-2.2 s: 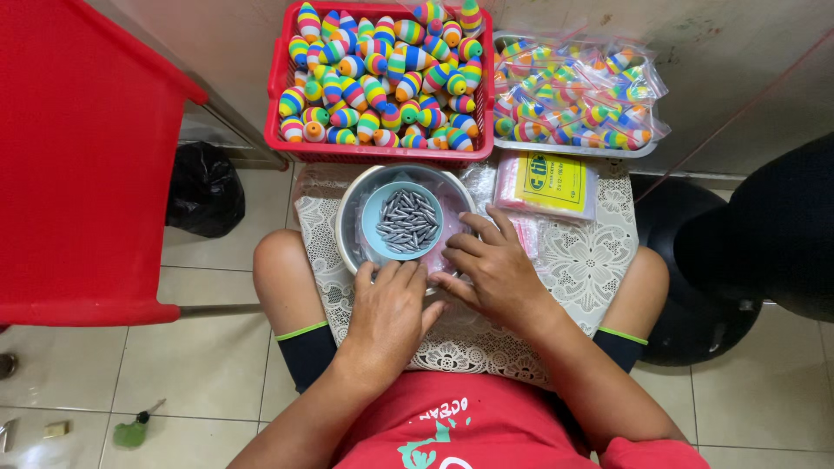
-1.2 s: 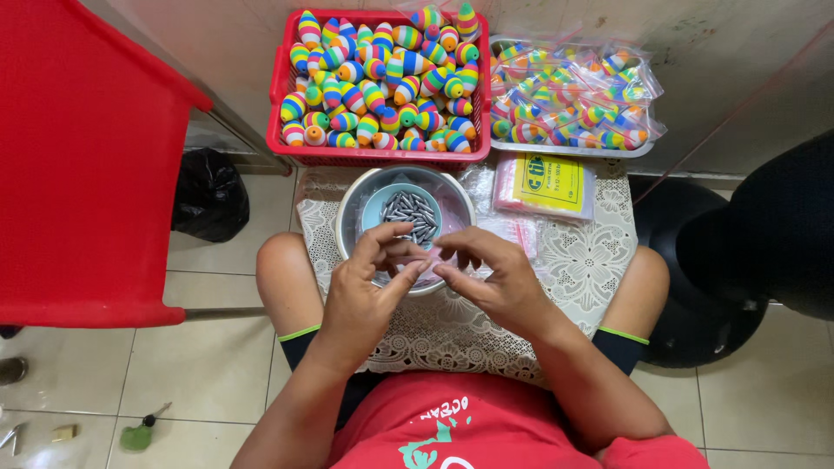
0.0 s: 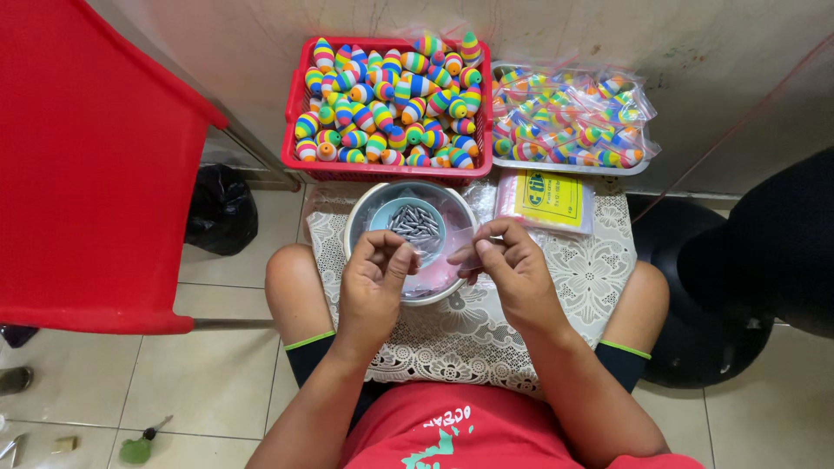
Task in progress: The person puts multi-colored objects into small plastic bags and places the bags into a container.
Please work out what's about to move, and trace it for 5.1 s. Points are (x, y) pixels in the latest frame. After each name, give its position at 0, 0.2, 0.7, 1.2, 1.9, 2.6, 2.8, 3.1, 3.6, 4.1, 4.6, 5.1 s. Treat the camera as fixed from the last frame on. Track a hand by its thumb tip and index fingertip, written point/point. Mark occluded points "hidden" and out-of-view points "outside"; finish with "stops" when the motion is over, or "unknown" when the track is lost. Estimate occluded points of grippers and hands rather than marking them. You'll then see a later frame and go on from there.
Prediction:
small clear zip bag: (440, 254) (446, 252) (440, 247) (446, 249) (452, 270) (457, 280) (453, 282) (448, 283) (486, 274) (488, 269) (468, 283) (463, 279)
left hand: (406, 248)/(404, 244) (418, 246)/(424, 247) (406, 246)/(412, 246) (419, 253)/(413, 228) (455, 272)/(446, 253) (451, 267)/(457, 266) (442, 278)/(448, 274) (458, 287)/(459, 257) (453, 281)/(454, 280) (462, 285)/(459, 283) (466, 275)/(467, 262) (468, 283)/(460, 262)
right hand: (480, 243)/(476, 238) (476, 246)/(476, 241) (472, 245)/(469, 239) (469, 245)/(465, 249) (496, 251)/(479, 246) (472, 296)/(475, 271) (451, 308)/(458, 281) (455, 304)/(453, 281) (514, 271)/(516, 264) (522, 257)/(511, 272) (472, 294)/(478, 284) (472, 289)/(469, 281)

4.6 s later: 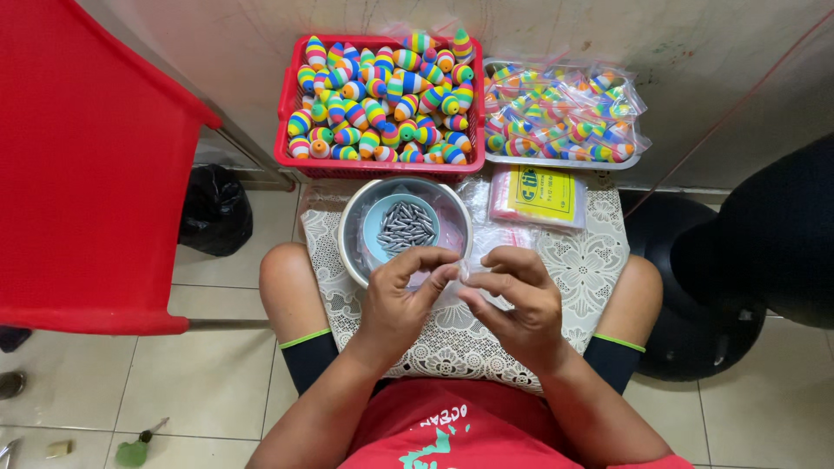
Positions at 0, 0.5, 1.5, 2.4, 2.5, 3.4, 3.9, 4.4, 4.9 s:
small clear zip bag: (459, 278) (454, 275) (453, 279) (440, 275) (439, 274) (405, 262) (381, 247) (372, 245) (379, 242)
left hand: (456, 270)/(458, 257) (458, 278)/(450, 257) (433, 275)/(434, 276) (453, 286)/(448, 257) (450, 285)/(446, 255) (425, 264)/(409, 243) (402, 253)/(388, 234) (393, 248)/(380, 230) (398, 247)/(389, 229)
right hand: (462, 289)/(468, 279) (462, 284)/(459, 277) (480, 282)/(472, 280) (450, 293)/(436, 274) (447, 292)/(434, 276) (470, 257)/(459, 241) (442, 96)/(437, 96) (343, 54)/(338, 55) (414, 86)/(399, 71)

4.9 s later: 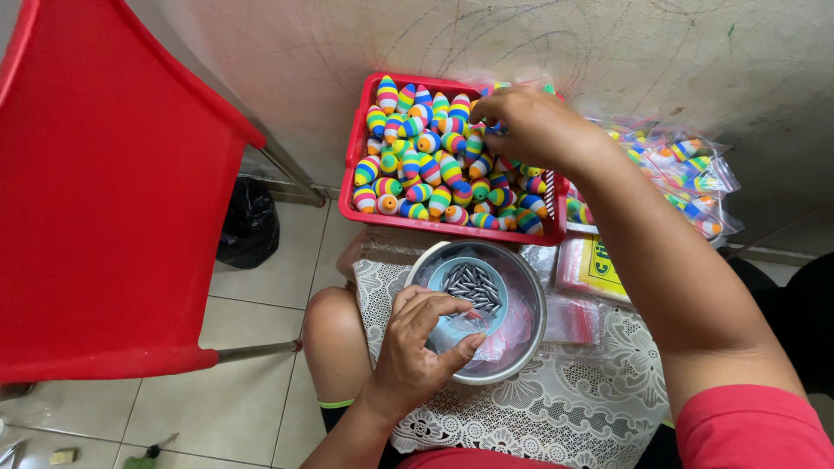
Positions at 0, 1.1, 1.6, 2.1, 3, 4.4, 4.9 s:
small clear zip bag: (459, 327) (465, 317) (511, 351) (522, 357) (531, 362) (533, 343) (527, 339)
rainbow-striped foam float: hidden (533, 206) (572, 311) (596, 317) (552, 355) (515, 344) (506, 334)
left hand: (482, 337)/(470, 312) (489, 327)/(467, 289) (540, 357)/(520, 318) (548, 367)/(534, 329) (563, 374)/(556, 339) (539, 370)/(510, 306) (524, 355)/(501, 300)
right hand: (491, 140)/(475, 121) (538, 216)/(532, 169) (580, 333)/(593, 276) (596, 340)/(609, 293) (559, 368)/(583, 341) (564, 355)/(547, 348) (550, 371)/(538, 359)

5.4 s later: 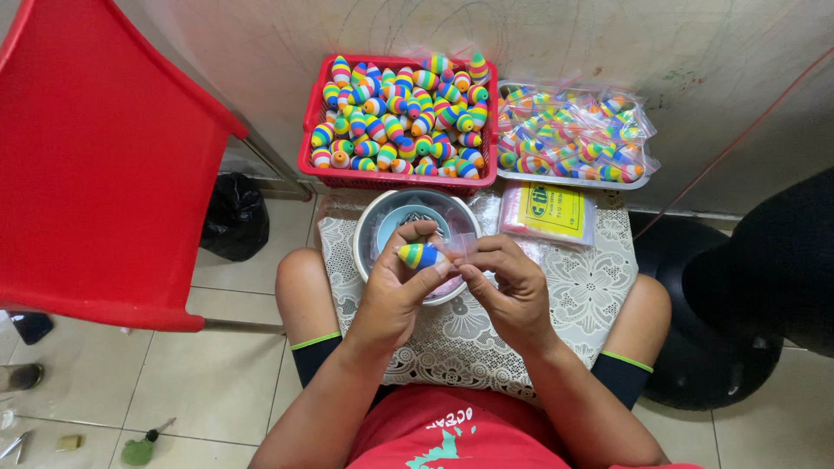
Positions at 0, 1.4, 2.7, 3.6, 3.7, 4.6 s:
small clear zip bag: (439, 251) (441, 278) (447, 289) stops
rainbow-striped foam float: (420, 255) (435, 286) (444, 296) (441, 290) (441, 293) (440, 299)
left hand: (448, 266)/(435, 229) (457, 277)/(446, 275) (441, 268)/(443, 267) (460, 273)/(458, 277) stops
right hand: (463, 266)/(455, 261) (463, 279)/(471, 243) (472, 281)/(463, 285) (461, 283)/(461, 281) (460, 283)/(461, 284) (459, 284)/(459, 288)

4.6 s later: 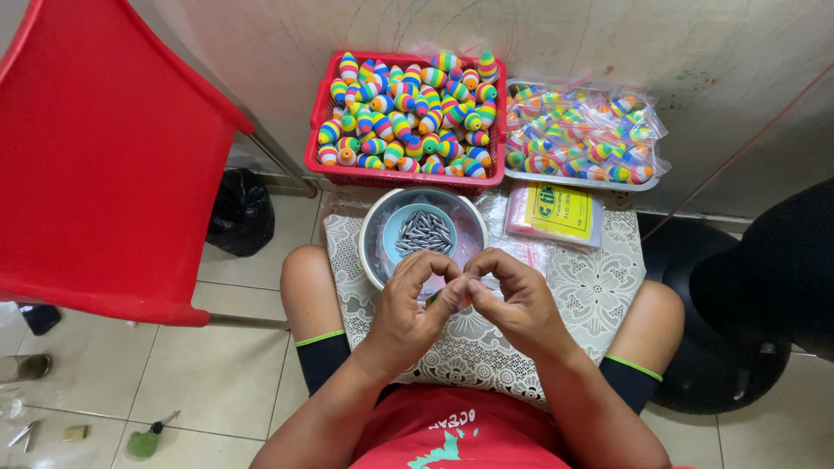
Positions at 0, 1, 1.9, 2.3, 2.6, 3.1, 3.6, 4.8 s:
small clear zip bag: (451, 292) (452, 288) (462, 306) (464, 311) (460, 297) (471, 287) (478, 279) (498, 283)
rainbow-striped foam float: (446, 298) (446, 294) (456, 308) (457, 317) (453, 302) (457, 290) (470, 281) (488, 282)
left hand: (466, 278)/(460, 281) (448, 267)/(444, 274) (466, 296)/(462, 298) (465, 296)/(462, 299) (449, 281)/(448, 286) (477, 284)/(477, 285) (487, 286)/(481, 278) (499, 316)/(488, 265)
right hand: (465, 283)/(465, 287) (469, 290)/(472, 294) (469, 303)/(472, 306) (470, 302)/(469, 314) (477, 300)/(489, 309) (478, 293)/(485, 295) (493, 289)/(494, 287) (513, 286)/(522, 291)

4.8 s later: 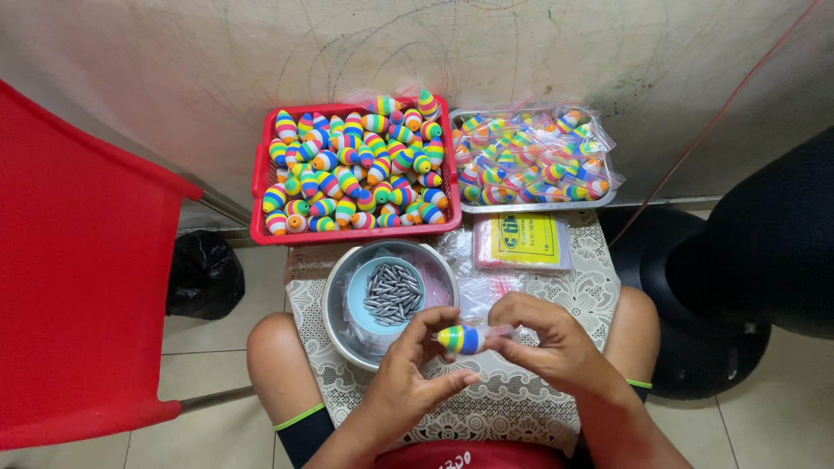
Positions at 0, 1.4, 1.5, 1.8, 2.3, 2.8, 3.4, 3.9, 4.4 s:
small clear zip bag: (472, 339) (585, 178) (605, 159) (618, 142) (617, 109) (560, 102) (553, 116) (554, 120) (562, 116)
rainbow-striped foam float: (461, 340) (578, 175) (596, 157) (607, 143) (613, 113) (558, 103) (555, 117) stops
left hand: (478, 376)/(459, 317) (383, 305)/(374, 276) (378, 299)/(370, 275) (374, 298)/(369, 277) (379, 299)/(373, 277) (381, 302)/(377, 279) stops
right hand: (487, 343)/(497, 344) (603, 186)/(610, 188) (622, 164)/(627, 165) (633, 144)/(636, 148) (637, 100)/(632, 97) (567, 90)/(563, 89) (567, 108)/(562, 107) (562, 120)/(562, 117) (570, 113)/(577, 96)

